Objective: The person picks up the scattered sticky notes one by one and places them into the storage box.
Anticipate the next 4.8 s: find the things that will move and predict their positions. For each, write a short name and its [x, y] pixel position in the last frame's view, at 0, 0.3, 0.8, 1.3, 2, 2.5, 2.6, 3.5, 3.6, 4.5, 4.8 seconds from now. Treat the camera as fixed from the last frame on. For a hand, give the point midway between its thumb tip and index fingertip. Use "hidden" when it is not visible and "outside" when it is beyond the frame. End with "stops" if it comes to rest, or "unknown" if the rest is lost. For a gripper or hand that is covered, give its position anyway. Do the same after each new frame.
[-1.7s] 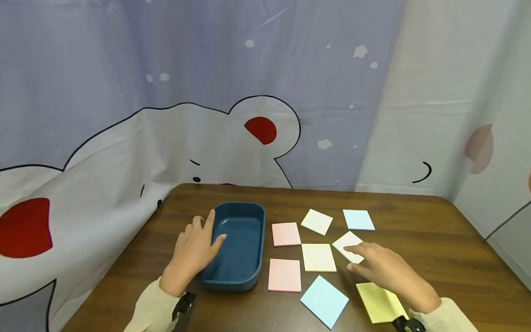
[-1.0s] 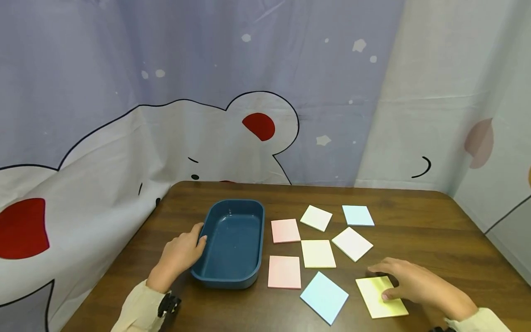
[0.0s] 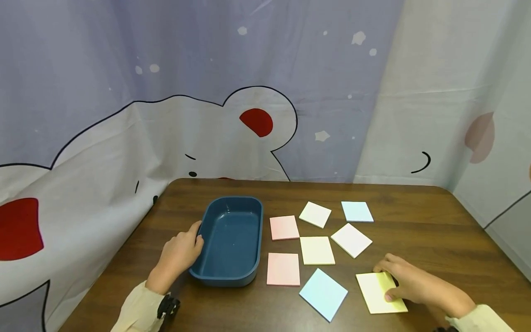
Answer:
yellow sticky note pad: [381, 292] [382, 292] [383, 292] [386, 295] [355, 265] [317, 245] [312, 243] [257, 234] [251, 237] [226, 252] [226, 255]
right hand: [377, 284] [377, 286] [380, 280] [381, 275] [353, 246] [322, 230] [317, 227] [265, 221] [259, 223] [231, 236] [231, 240]

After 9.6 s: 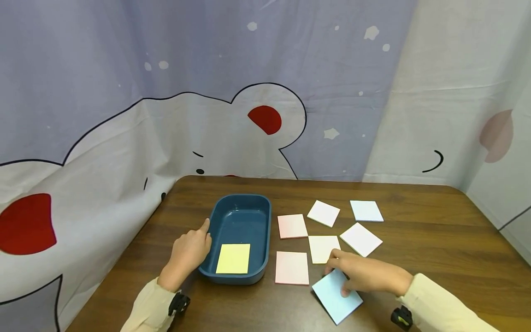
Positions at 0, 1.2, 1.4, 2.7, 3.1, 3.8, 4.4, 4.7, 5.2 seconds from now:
blue sticky note pad: [337, 295] [324, 268] [314, 261] [256, 235] [248, 246] [243, 250] [239, 258] stops
right hand: [331, 283] [326, 253] [317, 246] [262, 223] [252, 233] [246, 237] [244, 245] stops

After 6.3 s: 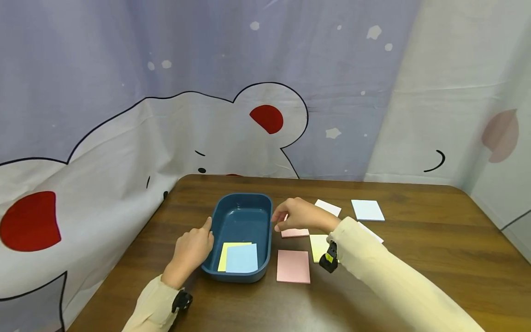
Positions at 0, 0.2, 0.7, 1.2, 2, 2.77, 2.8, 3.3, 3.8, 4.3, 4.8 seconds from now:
pale green sticky note pad: [371, 233] [371, 233] [371, 233] [371, 233] [365, 238] [364, 236] [364, 236] [363, 236] [364, 236] [364, 234] [353, 225]
right hand: [274, 226] [286, 225] [315, 224] [345, 225] [372, 242] [369, 241] [369, 241] [370, 239] [369, 237] [373, 229] [360, 220]

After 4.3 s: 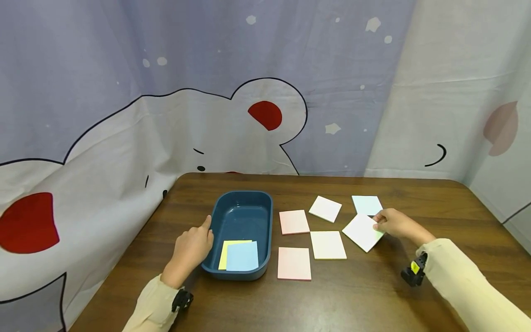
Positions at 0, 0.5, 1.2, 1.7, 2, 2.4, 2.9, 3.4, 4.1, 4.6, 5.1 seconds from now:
pale green sticky note pad: [363, 231] [353, 222] [314, 212] [289, 212] [272, 216] [255, 226] [244, 242] [242, 253] [241, 255] stops
right hand: [373, 225] [360, 217] [322, 205] [298, 203] [283, 207] [264, 216] [251, 229] [247, 241] [247, 244] [247, 242] [252, 225]

